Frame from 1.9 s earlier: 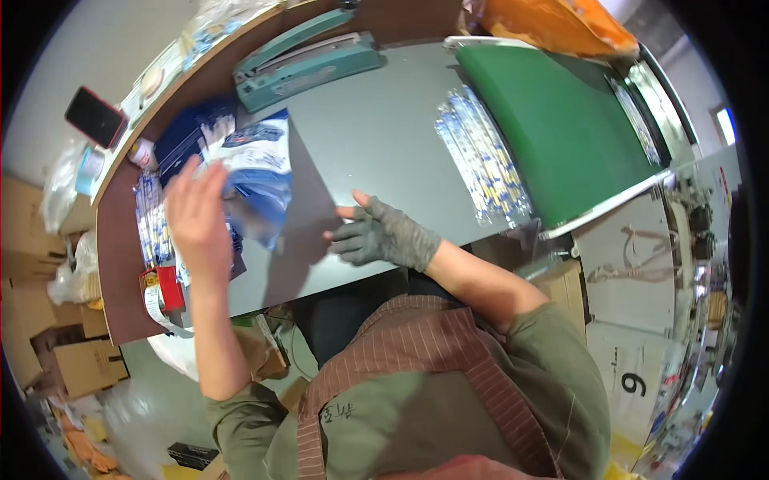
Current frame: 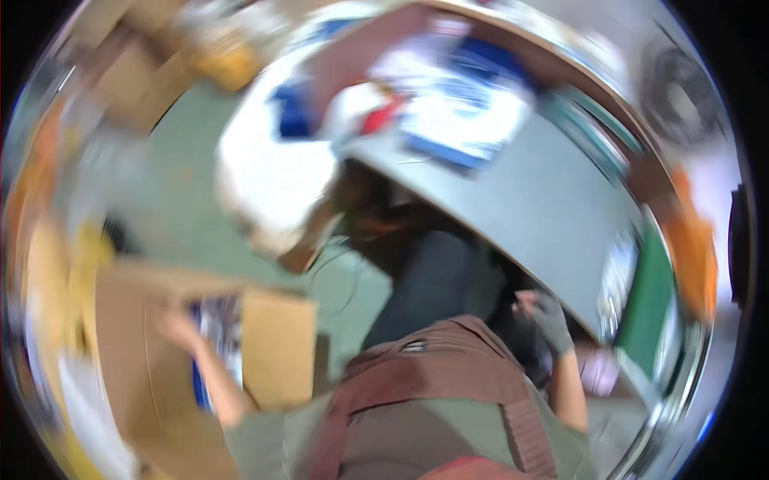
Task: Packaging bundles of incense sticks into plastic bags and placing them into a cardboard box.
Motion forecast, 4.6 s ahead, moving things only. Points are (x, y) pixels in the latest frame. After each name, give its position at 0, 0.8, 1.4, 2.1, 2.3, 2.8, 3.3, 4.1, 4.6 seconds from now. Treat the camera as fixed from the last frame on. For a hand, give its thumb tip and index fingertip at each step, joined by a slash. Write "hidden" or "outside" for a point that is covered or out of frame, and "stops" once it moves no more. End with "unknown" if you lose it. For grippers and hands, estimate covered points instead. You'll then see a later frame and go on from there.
bundle of wrapped sticks: (616, 286) (618, 254) (576, 247) (633, 188) (610, 212) (556, 255) (559, 270) (592, 299) (550, 287)
blue and white printed plastic bag: (454, 110) (454, 110) (454, 110) (454, 110) (454, 110) (454, 110) (452, 98) (511, 174) (486, 181)
left hand: (169, 313)/(166, 311) (600, 258)/(601, 222) (556, 223)/(541, 211) (605, 247)/(599, 154) (568, 256)/(571, 207) (475, 230)/(473, 211) (436, 137)/(434, 130) (507, 247)/(514, 242) (508, 242)/(508, 222)
right hand: (525, 299)/(520, 290) (572, 280)/(596, 268) (582, 249)/(597, 256) (612, 207)/(618, 169) (590, 215)/(602, 176) (540, 230)/(529, 229) (547, 236)/(538, 235) (575, 265)/(562, 257) (534, 239)/(525, 239)

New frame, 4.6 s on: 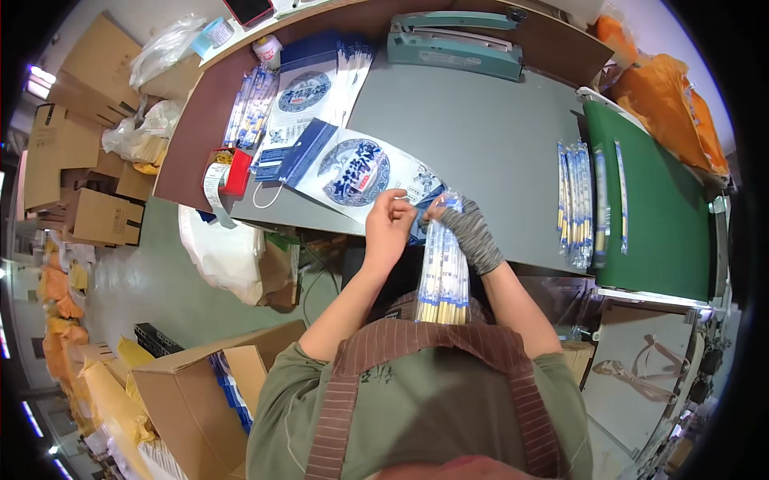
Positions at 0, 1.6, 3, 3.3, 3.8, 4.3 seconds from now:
blue and white printed plastic bag: (358, 174) (472, 81) (400, 140) stops
bundle of wrapped sticks: (579, 204) (579, 204) (556, 104) (535, 149) (454, 254) (446, 249)
left hand: (418, 218)/(412, 197) (434, 26)/(428, 6) (557, 155)/(514, 87) (519, 201)/(513, 133) (368, 215)/(370, 195) (292, 164)/(301, 145)
right hand: (432, 207)/(429, 209) (495, 5)/(501, 10) (516, 132)/(534, 107) (507, 164)/(545, 98) (454, 200)/(449, 209) (452, 194)/(448, 202)

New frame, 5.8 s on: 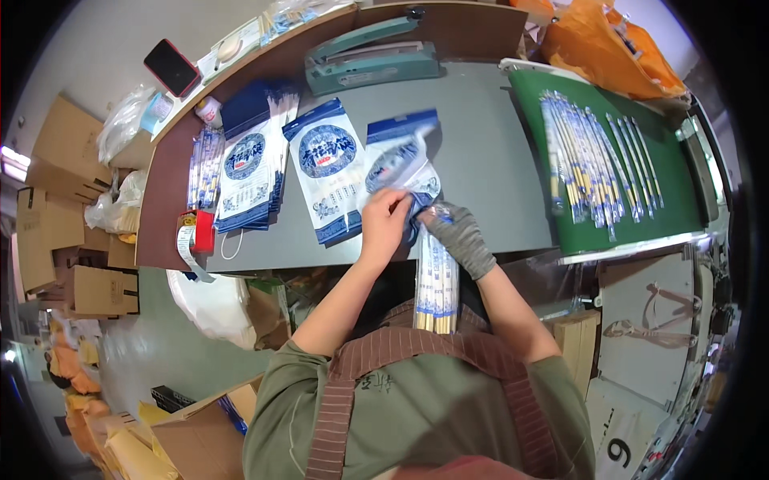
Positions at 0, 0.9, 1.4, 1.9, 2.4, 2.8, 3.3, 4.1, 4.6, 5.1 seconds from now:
bundle of wrapped sticks: (437, 274) (441, 282) (413, 280) (430, 295) (419, 267) hidden hidden hidden hidden hidden
blue and white printed plastic bag: (401, 162) (402, 157) (418, 160) (409, 178) (416, 177) (387, 157) (342, 118) (356, 151) stops
bundle of wrapped sticks: (589, 162) (589, 162) (589, 162) (589, 162) (589, 162) (589, 162) (589, 162) (477, 161) (488, 132) (412, 261)
left hand: (412, 201)/(411, 195) (423, 227)/(429, 212) (403, 228)/(406, 209) (416, 251)/(422, 244) (398, 243)/(401, 221) (310, 102)/(336, 69) (326, 166)/(355, 146) (467, 131)/(450, 135) (493, 178)/(445, 100) (402, 265)/(403, 251)
right hand: (425, 212)/(426, 220) (430, 228)/(429, 222) (393, 228)/(390, 220) (422, 249)/(421, 242) (431, 246)/(449, 215) (457, 101)/(450, 90) (410, 152)/(390, 137) (483, 143)/(500, 135) (454, 135)/(481, 73) (408, 215)/(401, 210)

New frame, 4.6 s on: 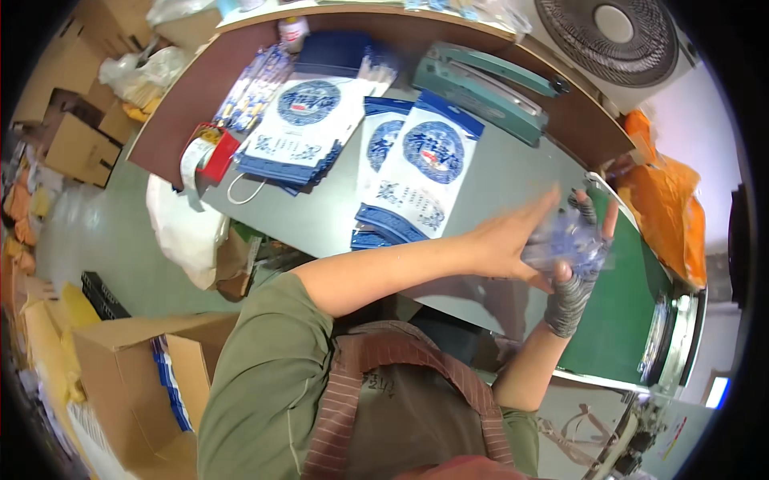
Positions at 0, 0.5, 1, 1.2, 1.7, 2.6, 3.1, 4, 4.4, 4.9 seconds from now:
bundle of wrapped sticks: (567, 244) (439, 316) (416, 308) (414, 308) (449, 335) (461, 348) (443, 364) (422, 368) hidden hidden
blue and white printed plastic bag: (300, 118) (300, 118) (305, 111) (305, 111) (373, 141) (402, 234) (458, 245) (469, 293) (554, 267) (465, 149)
left hand: (550, 287)/(553, 194) (424, 308)/(427, 291) (270, 161)/(270, 154) (279, 148)/(280, 139) (426, 197)/(422, 193) (436, 265)/(439, 263) (455, 322)/(469, 322) (402, 335)/(413, 327) (588, 243)/(596, 230) (414, 197)/(431, 188)
right hand: (562, 250)/(599, 199) (460, 271)/(452, 258) (443, 257)/(436, 251) (439, 257)/(432, 250) (471, 287)/(462, 279) (466, 278)/(455, 276) (459, 329)/(451, 308) (445, 356)/(464, 335) (640, 324)/(638, 280) (496, 219)/(494, 196)

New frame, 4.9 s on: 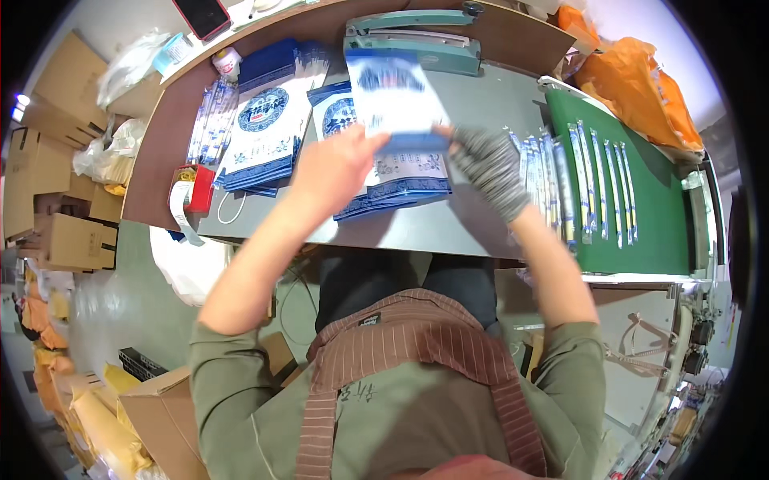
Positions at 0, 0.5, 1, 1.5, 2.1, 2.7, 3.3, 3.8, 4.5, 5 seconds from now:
blue and white printed plastic bag: (396, 98) (402, 97) (401, 307) (239, 443) (254, 434) hidden hidden hidden hidden hidden
bundle of wrapped sticks: (547, 186) (547, 186) (547, 186) (547, 186) (547, 186) (547, 186) (504, 164) (446, 163) (475, 92) (441, 226)
left hand: (366, 156)/(379, 143) (383, 129)/(389, 113) (372, 399)/(321, 360) (237, 452)/(237, 435) (246, 439)/(256, 438) (339, 291)/(321, 250) (494, 174)/(477, 125) (447, 150)/(415, 127) (501, 179)/(435, 69) (475, 243)/(481, 247)
right hand: (453, 149)/(441, 128) (483, 153)/(462, 154) (383, 214)/(369, 219) (222, 442)/(219, 429) (298, 252)/(280, 244) (526, 264)/(546, 251) (466, 233)/(488, 197) (493, 157)/(514, 142) (465, 126)/(474, 80) (460, 182)/(456, 145)

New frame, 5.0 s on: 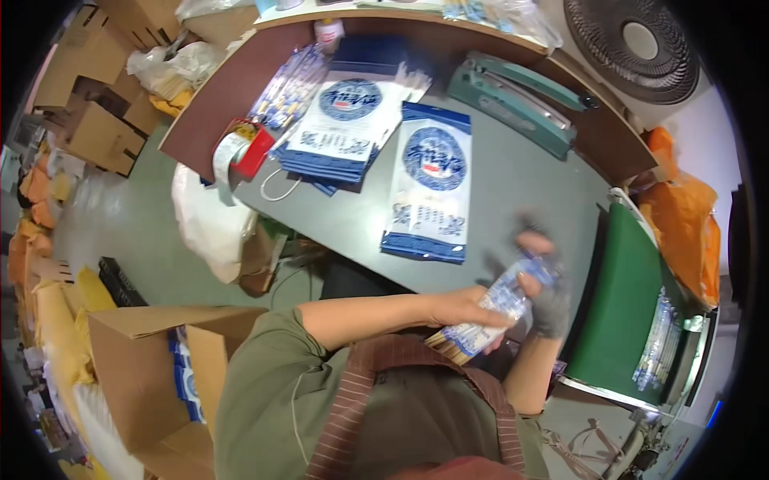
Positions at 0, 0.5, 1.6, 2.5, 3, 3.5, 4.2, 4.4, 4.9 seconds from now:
bundle of wrapped sticks: (493, 312) (428, 312) (446, 329) (444, 315) (484, 361) (472, 333) (470, 366) (476, 371) (504, 373)
blue and white printed plastic bag: (341, 116) (342, 113) (493, 224) (489, 225) (577, 329) (574, 300) (574, 300) (574, 300) (549, 265)
left hand: (505, 327)/(505, 328) (325, 157)/(318, 149) (443, 260)/(460, 250) (446, 250)/(452, 223) (438, 330)/(456, 320) (423, 321)/(414, 284) (463, 363)/(472, 347) (459, 369)/(470, 363) (462, 251)/(477, 238)
right hand: (520, 273)/(527, 232) (446, 262)/(439, 256) (454, 276)/(462, 258) (453, 254)/(461, 250) (460, 363)/(482, 326) (457, 349)/(477, 317) (478, 350)/(521, 308) (473, 326)/(474, 306) (519, 329)/(516, 320)

